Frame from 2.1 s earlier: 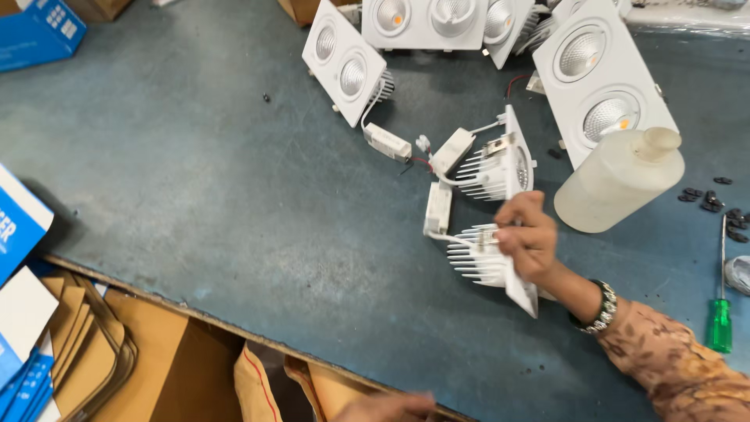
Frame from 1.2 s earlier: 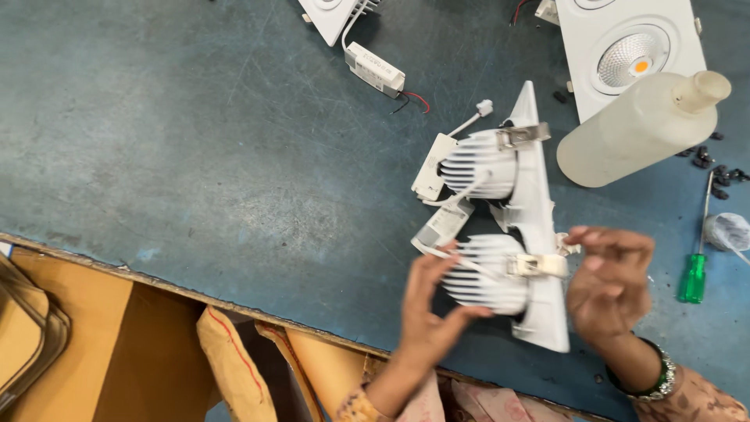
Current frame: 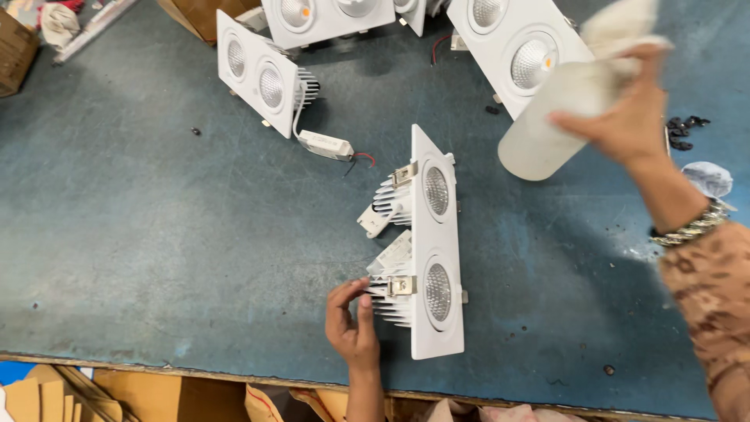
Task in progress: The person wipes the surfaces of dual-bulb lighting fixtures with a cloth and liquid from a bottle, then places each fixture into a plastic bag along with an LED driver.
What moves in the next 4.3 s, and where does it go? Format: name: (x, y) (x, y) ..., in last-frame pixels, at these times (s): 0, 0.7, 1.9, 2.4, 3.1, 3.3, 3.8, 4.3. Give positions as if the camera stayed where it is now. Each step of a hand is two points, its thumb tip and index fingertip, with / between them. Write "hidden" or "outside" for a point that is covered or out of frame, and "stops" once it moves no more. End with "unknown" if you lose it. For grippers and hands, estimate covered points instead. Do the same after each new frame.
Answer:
white wiping cloth: (621, 29) (589, 84) (467, 242) (442, 281) (433, 330) (431, 312) (392, 363) (439, 237)
translucent white plastic bottle: (565, 117) (556, 148) (557, 159) stops
left hand: (366, 297)/(360, 286) (419, 353)/(388, 286) (429, 337)/(392, 294) (397, 337)/(379, 292) (378, 344)/(381, 294) (372, 364)/(384, 291) (375, 329)/(379, 293) (392, 339)/(371, 296)
right hand: (555, 113)/(628, 49) (572, 137)/(603, 105) (461, 263)/(454, 250) (444, 301)/(433, 288) (442, 340)/(419, 322) (441, 331)/(419, 313) (396, 375)/(379, 367) (437, 218)/(435, 207)

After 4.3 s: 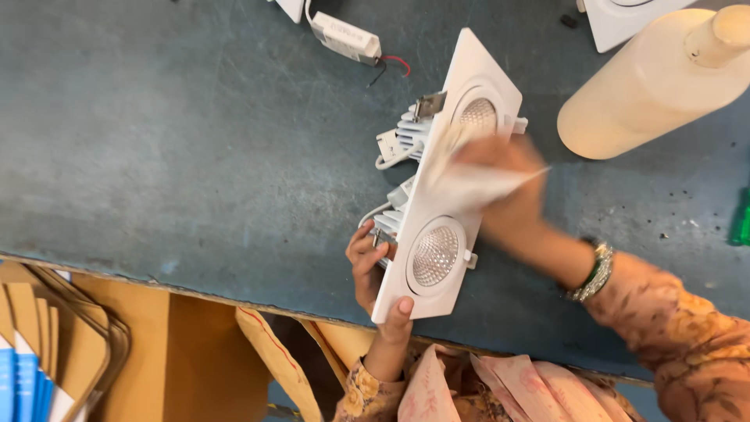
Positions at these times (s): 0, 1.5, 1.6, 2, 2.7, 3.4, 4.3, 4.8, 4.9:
white dual-bulb light fixture with wired drivers: (445, 185) (433, 180) (434, 180) (434, 174) (436, 174) stops
white wiping cloth: (478, 182) (485, 227) (498, 218) (453, 179) (486, 167) (505, 156) (526, 219) stops
left hand: (408, 301)/(384, 244) (391, 290)/(359, 236) (391, 290)/(359, 236) (397, 291)/(366, 239) (410, 289)/(372, 237) (428, 288)/(384, 233) (428, 326)/(423, 309) (411, 331)/(404, 326) (401, 336)/(394, 334)
right hand: (479, 156)/(479, 141) (471, 239)/(465, 233) (484, 224)/(477, 220) (440, 185)/(442, 179) (489, 180)/(474, 172) (496, 159)/(485, 149) (551, 205)/(553, 181) (528, 264)/(519, 235) (525, 269)/(515, 241)

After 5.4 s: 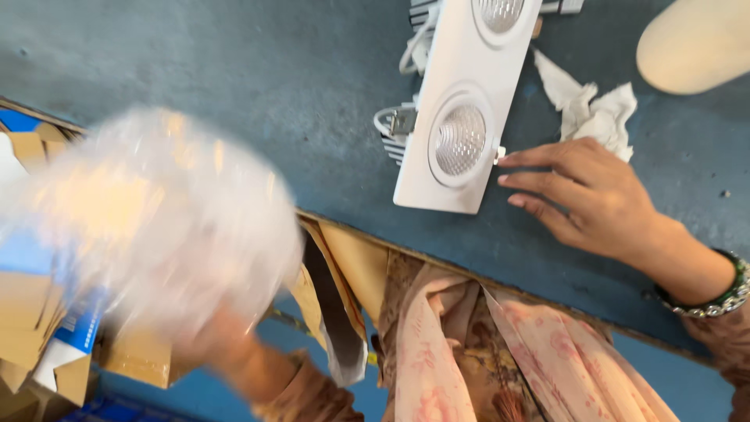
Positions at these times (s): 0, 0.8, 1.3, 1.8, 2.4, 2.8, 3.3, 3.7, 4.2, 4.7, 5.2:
clear plastic bag: (164, 223) (436, 50) (496, 169) (533, 319) (643, 220) (635, 212) (603, 205) (603, 211) (615, 191) (405, 127) (398, 95)
left hand: (247, 285)/(242, 243) (395, 163)/(427, 111) (511, 393)/(543, 368) (440, 405)/(441, 316) (419, 259)/(415, 255) (432, 238)/(427, 229) (436, 227)/(431, 213) (441, 225)/(436, 205) (440, 239)/(438, 213) (374, 269)/(243, 198) (254, 168)/(259, 155)
right hand: (516, 201)/(511, 183) (522, 126)/(528, 91) (522, 176)/(488, 142) (531, 360)/(496, 331) (729, 127)/(723, 128) (695, 133)/(680, 119) (668, 136)/(660, 118) (665, 146)/(660, 126) (741, 112)/(730, 81) (532, 100)/(535, 76) outside

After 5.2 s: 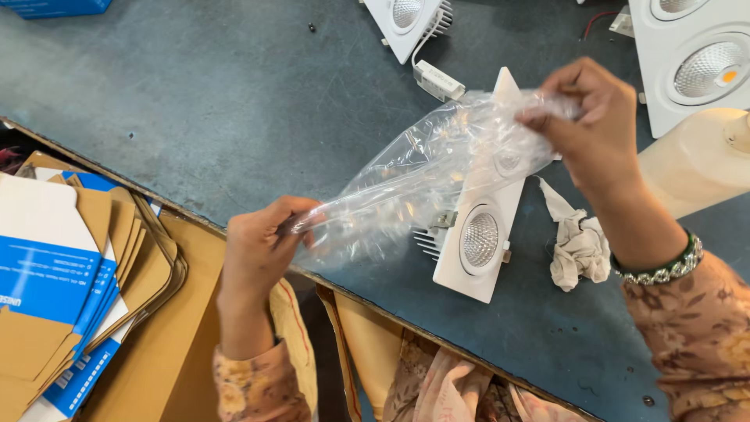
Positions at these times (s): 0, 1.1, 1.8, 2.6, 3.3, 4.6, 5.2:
white dual-bulb light fixture with wired drivers: (490, 193) (490, 193) (490, 193) (490, 193) (490, 193) (445, 184) (448, 253)
clear plastic bag: (428, 176) (330, 138) (326, 162) (357, 201) (343, 146) (298, 181) (322, 125)
left hand: (311, 217)/(317, 208) (236, 199)/(249, 203) (298, 215)/(290, 203) (374, 128)/(379, 115) (380, 203)/(368, 181) (306, 218)/(313, 212) (300, 154)/(298, 139)
right hand: (521, 115)/(540, 102) (434, 57)/(460, 13) (398, 163)/(395, 138) (420, 169)/(408, 171) (411, 161)/(414, 158) (520, 156)/(505, 138) (526, 305)/(509, 302)

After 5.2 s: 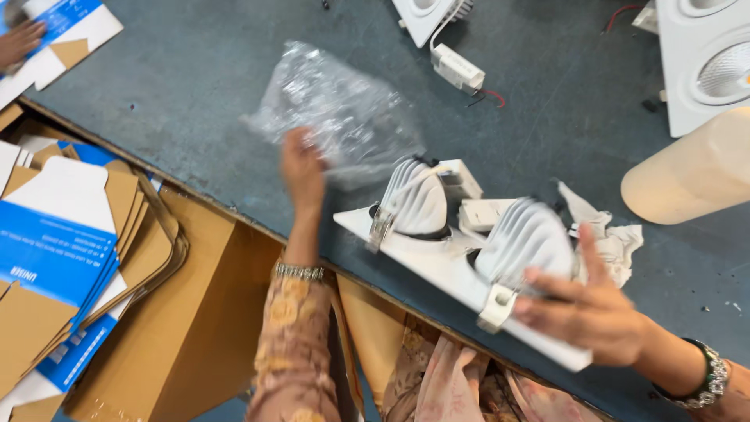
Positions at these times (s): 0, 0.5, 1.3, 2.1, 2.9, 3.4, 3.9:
white dual-bulb light fixture with wired drivers: (463, 258) (459, 253) (446, 259) stops
clear plastic bag: (334, 117) (305, 143) (309, 146) (309, 150) (286, 180) (285, 189) (312, 167)
left hand: (310, 146)/(309, 131) (260, 189)/(267, 187) (279, 203)/(286, 198) (282, 205)/(290, 199) (387, 267)/(402, 257) (428, 260)/(420, 239) (419, 276)/(421, 252)
right hand: (544, 317)/(527, 313) (497, 336)/(480, 327) (471, 213)/(463, 170) (461, 264)/(432, 248) (531, 208)/(529, 171) (555, 213)/(567, 203) (576, 219)/(548, 191)

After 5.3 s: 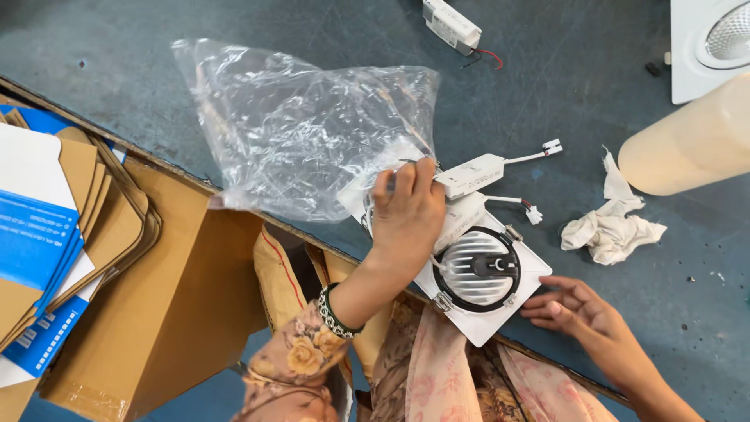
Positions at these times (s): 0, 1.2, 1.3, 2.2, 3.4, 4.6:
white dual-bulb light fixture with wired drivers: (445, 240) (448, 244) (445, 245) (451, 241) (536, 219) (504, 223)
clear plastic bag: (307, 129) (360, 115) (371, 108) (379, 114) (371, 112) (421, 76)
left hand: (436, 196)/(433, 192) (379, 256)/(380, 218) (394, 258)/(385, 223) (355, 213)/(353, 198) (466, 88)/(481, 89) (496, 231)/(484, 210)
right hand: (556, 306)/(541, 282) (534, 264)/(502, 258) (530, 266)/(499, 260) (539, 259)/(504, 247) (658, 284)/(621, 258) (601, 268)/(570, 243)

